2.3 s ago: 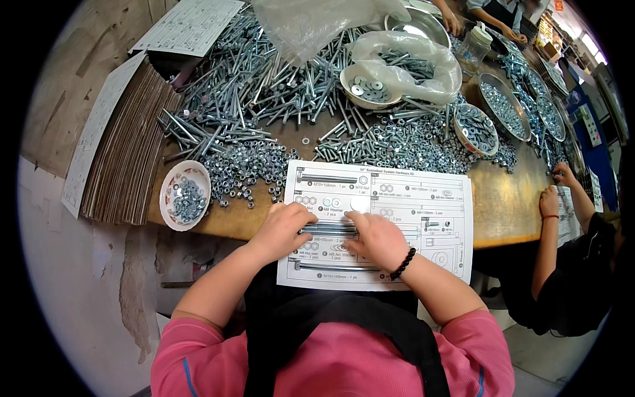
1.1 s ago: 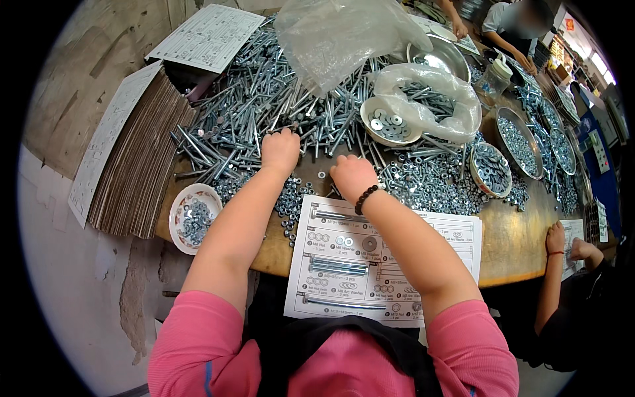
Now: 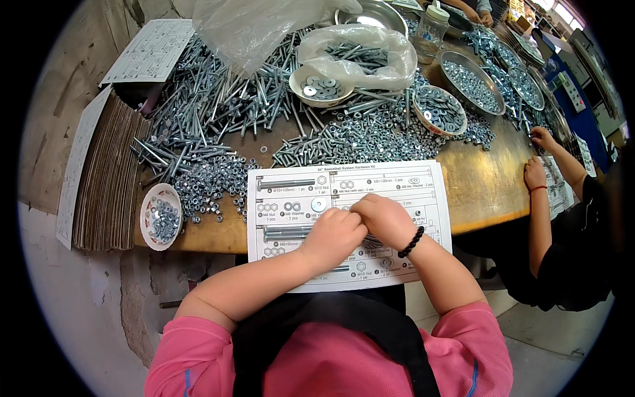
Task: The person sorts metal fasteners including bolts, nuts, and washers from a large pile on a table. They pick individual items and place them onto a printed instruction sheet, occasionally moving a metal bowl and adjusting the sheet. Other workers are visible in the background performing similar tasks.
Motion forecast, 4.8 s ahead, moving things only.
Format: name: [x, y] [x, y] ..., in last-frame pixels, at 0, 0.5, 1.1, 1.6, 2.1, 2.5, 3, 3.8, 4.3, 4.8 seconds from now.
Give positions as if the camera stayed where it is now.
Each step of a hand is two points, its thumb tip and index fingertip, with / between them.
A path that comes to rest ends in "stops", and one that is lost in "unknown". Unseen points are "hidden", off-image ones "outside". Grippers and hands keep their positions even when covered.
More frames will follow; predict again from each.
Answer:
bunch of long bolts: [365, 236] [364, 227] [366, 227] [350, 227] hidden hidden hidden hidden [359, 228] [359, 228]
three hex nuts: hidden hidden hidden hidden hidden [216, 222] [215, 226] [221, 226] [224, 219] [269, 207]
pair of hex nuts: hidden hidden hidden hidden hidden [222, 198] [221, 201] [249, 187] [353, 206] [349, 209]
left hand: [357, 241]/[359, 231] [347, 240]/[348, 223] [347, 239]/[352, 222] [265, 215]/[257, 190] [220, 239]/[208, 217] [226, 228]/[218, 214] [225, 233]/[217, 221] [230, 232]/[228, 218] [229, 223]/[227, 215] [271, 213]/[272, 202]
right hand: [365, 213]/[359, 210] [383, 239]/[385, 220] [383, 234]/[384, 224] [361, 222]/[359, 207] [248, 212]/[245, 205] [232, 212]/[231, 209] [235, 214]/[235, 210] [254, 193]/[247, 185] [355, 213]/[352, 203] [372, 215]/[372, 205]

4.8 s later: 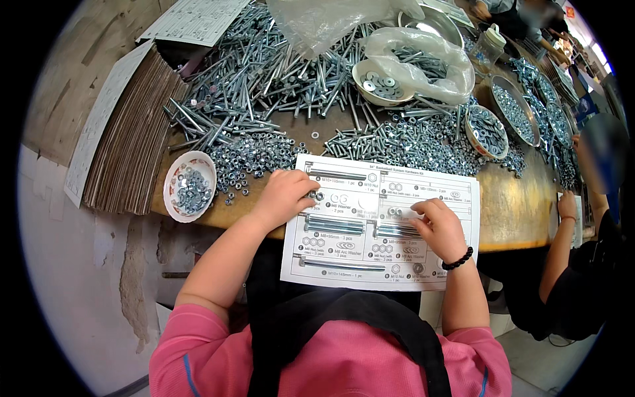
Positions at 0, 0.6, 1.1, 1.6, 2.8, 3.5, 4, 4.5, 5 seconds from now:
printed instruction sheet: [382, 224] [382, 224] [382, 224] [382, 224] [382, 224] [383, 228] [382, 225] [413, 227] [477, 234]
large hex nut: hidden hidden hidden [499, 163] [370, 177] stops
left hand: [312, 201]/[315, 190] [288, 206]/[289, 193] [275, 206]/[279, 197] [279, 203]/[283, 197] [280, 203]/[284, 194] [283, 229]/[284, 209] [275, 210]/[281, 205] [314, 213]/[317, 209] [428, 231]/[425, 222]
right hand: [413, 221]/[415, 211] [492, 182]/[493, 180] [496, 167]/[502, 163] [493, 164]/[497, 162] [396, 267]/[400, 258] [472, 269]/[477, 260] [471, 266]/[476, 256] [489, 265]/[489, 256] [496, 272]/[495, 260]

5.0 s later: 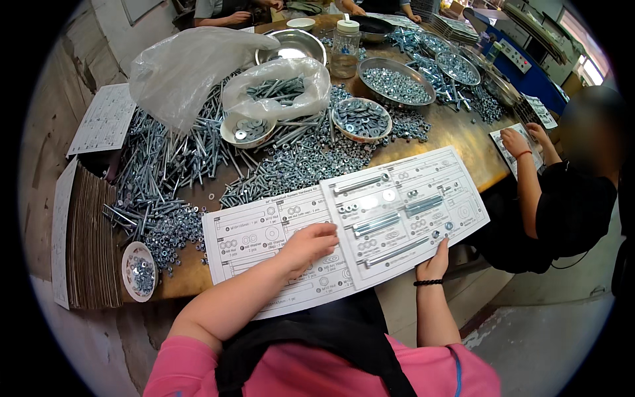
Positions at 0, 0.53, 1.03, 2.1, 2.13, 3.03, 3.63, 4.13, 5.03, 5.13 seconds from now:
printed instruction sheet: [405, 214] [442, 198] [445, 185] [444, 170] stops
large steel bowl: [291, 50] [291, 50] [291, 50] [298, 54] [303, 54] [301, 37] [315, 31] [371, 72] [380, 78] [380, 79]
left hand: [334, 237]/[336, 229] [317, 251]/[321, 230] [290, 242]/[290, 220] [299, 249]/[298, 226] [299, 249]/[298, 225] unknown
right hand: [445, 237]/[440, 227] [475, 215]/[466, 207] [488, 208]/[489, 204] [325, 68]/[332, 74] [326, 71]/[333, 76] [331, 49]/[330, 51] [351, 43]/[349, 47] [409, 96]/[404, 95] [415, 106]/[414, 102] [416, 107]/[414, 102]

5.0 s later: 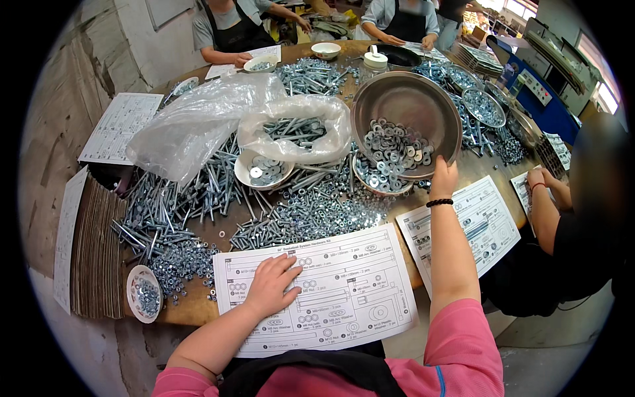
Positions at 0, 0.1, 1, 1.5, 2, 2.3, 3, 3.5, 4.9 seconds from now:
large steel bowl: [407, 125] [407, 126] [406, 122] [406, 122] [405, 120] [404, 119] [404, 116] [404, 110] [368, 119]
right hand: [440, 155]/[439, 150] [441, 156]/[439, 150] [438, 154]/[437, 149] [439, 153]/[438, 148] [438, 152]/[437, 147] [439, 149]/[438, 144] [438, 146]/[437, 142] [436, 142]/[437, 138] [415, 151]/[409, 148]

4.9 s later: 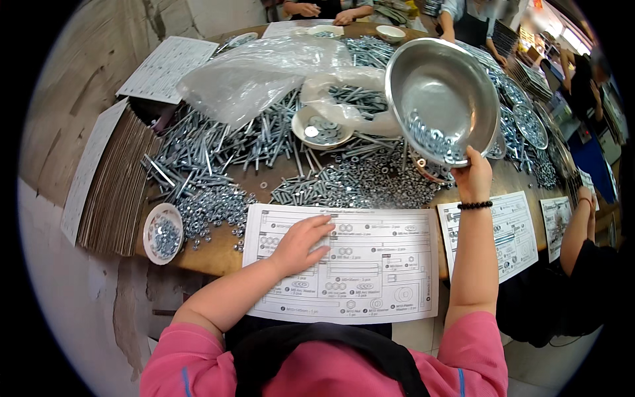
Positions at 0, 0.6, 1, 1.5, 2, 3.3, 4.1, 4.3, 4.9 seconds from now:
large steel bowl: [443, 102] [383, 132] [325, 121] [302, 119] [288, 128] [312, 130] [115, 261] [108, 323] [168, 364]
left hand: [326, 249]/[332, 228] [301, 194]/[298, 184] [268, 197]/[278, 185] [279, 199]/[284, 192] [272, 190]/[265, 171] [284, 215]/[274, 185] [147, 295]/[147, 286] [144, 339]/[145, 339] [185, 370]/[186, 367]
right hand: [470, 146]/[464, 142] [425, 167]/[417, 166] [363, 157]/[360, 152] [338, 154]/[338, 148] [325, 162]/[327, 156] [360, 165]/[354, 161] [304, 178]/[292, 164] [303, 165]/[291, 154] [311, 166]/[303, 154]

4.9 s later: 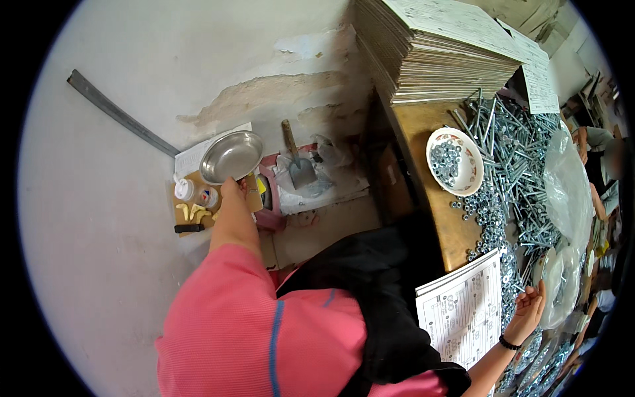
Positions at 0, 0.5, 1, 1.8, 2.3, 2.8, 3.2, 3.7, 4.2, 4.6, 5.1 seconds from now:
large steel bowl: [232, 158] [246, 151] stops
small washer: hidden hidden hidden [484, 286] [480, 301] [482, 298] stops
large flat washer: hidden hidden hidden hidden hidden hidden hidden [536, 268] [516, 298] [474, 313] [482, 314]
left hand: [232, 176]/[236, 175] [258, 151]/[246, 144] [450, 153]/[453, 143] [476, 278]/[477, 274] [464, 291]/[469, 293] [464, 285]/[470, 291] [464, 278]/[476, 281] [464, 277]/[475, 281] [462, 280]/[469, 290] [464, 279]/[471, 287] [486, 232]/[501, 222]
right hand: [540, 295]/[541, 281] [523, 301]/[525, 287] [486, 345]/[490, 335] [476, 338]/[482, 328] [468, 312]/[472, 302] [464, 312]/[469, 301] [518, 299]/[523, 292] [527, 267]/[525, 275] [516, 296]/[516, 294] [463, 322]/[472, 315] [477, 321]/[489, 311]

